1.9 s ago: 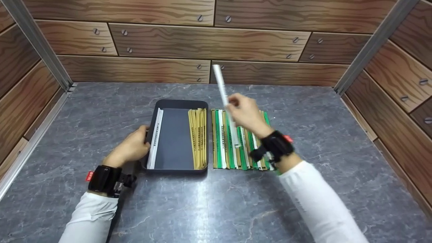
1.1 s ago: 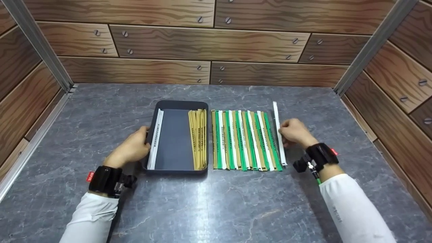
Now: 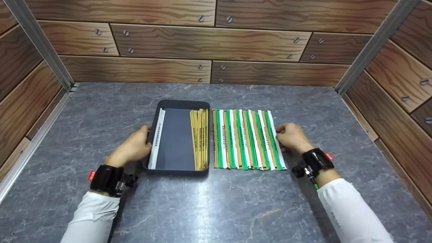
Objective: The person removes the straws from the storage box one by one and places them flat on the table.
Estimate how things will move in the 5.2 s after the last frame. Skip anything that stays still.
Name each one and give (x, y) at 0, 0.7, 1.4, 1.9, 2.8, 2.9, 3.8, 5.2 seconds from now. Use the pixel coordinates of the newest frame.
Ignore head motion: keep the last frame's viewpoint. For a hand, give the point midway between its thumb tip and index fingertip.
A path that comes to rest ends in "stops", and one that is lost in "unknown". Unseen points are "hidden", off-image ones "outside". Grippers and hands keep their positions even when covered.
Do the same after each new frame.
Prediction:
brown paper-wrapped straw: (194, 140) (194, 140) (191, 141) (189, 142) (181, 135) (179, 133) (273, 119) (281, 138)
right hand: (282, 137) (250, 112) (196, 131) (194, 135) (188, 138) (187, 136) (275, 115) (284, 137)

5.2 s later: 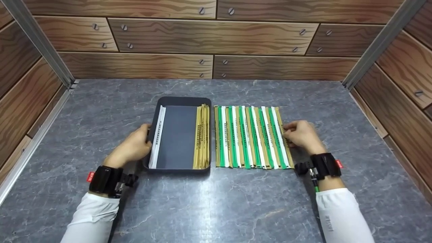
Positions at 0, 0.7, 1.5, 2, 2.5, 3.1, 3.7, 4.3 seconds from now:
white paper-wrapped straw: (159, 137) (159, 137) (159, 137) (162, 137) (175, 134) (199, 106) (276, 111) (291, 134)
right hand: (288, 134) (271, 117) (174, 145) (166, 144) (181, 139) (207, 113) (280, 115) (294, 137)

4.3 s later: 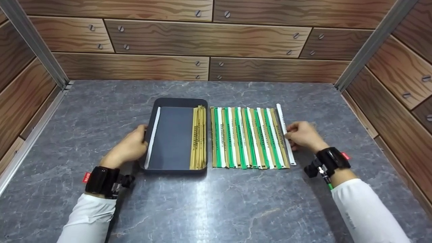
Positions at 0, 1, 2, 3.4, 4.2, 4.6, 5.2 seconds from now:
brown paper-wrapped straw: hidden hidden hidden (182, 113) (289, 119) (291, 134) (288, 137)
right hand: (289, 138) (288, 138) (204, 125) (189, 117) (292, 119) (293, 134) (290, 135)

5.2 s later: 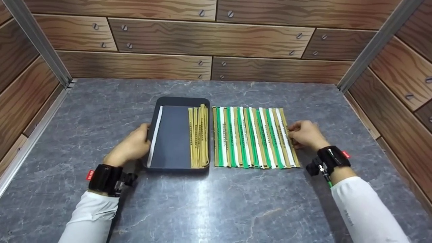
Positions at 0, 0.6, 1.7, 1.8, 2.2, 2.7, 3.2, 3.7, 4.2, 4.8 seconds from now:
brown paper-wrapped straw: (192, 137) (192, 137) (192, 137) (192, 137) (190, 138) (191, 138) (180, 138) stops
white paper-wrapped straw: (155, 136) (155, 136) (155, 136) (155, 136) (155, 136) (155, 136) (155, 136) (161, 137) (171, 131) (236, 106)
right hand: (292, 136) (293, 133) (197, 127) (196, 131) (195, 133) (194, 134) (172, 138) (163, 139) (179, 134) (241, 109)

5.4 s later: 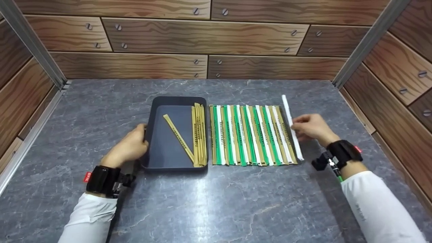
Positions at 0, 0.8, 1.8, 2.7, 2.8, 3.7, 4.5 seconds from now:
brown paper-wrapped straw: (180, 139) (180, 139) (180, 139) (181, 139) (179, 141) (177, 108) (292, 119)
right hand: (295, 128) (293, 133) (268, 113) (186, 141) (186, 141) (186, 115) (296, 118)

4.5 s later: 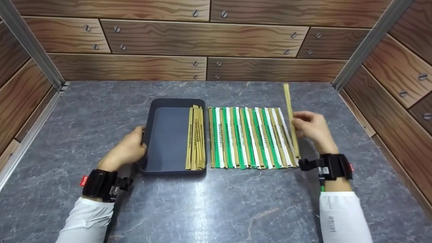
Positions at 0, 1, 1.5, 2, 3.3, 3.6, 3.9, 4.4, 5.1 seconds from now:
brown paper-wrapped straw: (292, 122) (293, 137) stops
brown paper-wrapped straw: (189, 138) (189, 138) (189, 138) (189, 138) (188, 137) (187, 135) (186, 128) (214, 102) (296, 124)
right hand: (295, 121) (296, 135) (295, 136) (289, 122) (191, 131) (193, 132) (193, 127) (220, 100) (297, 121)

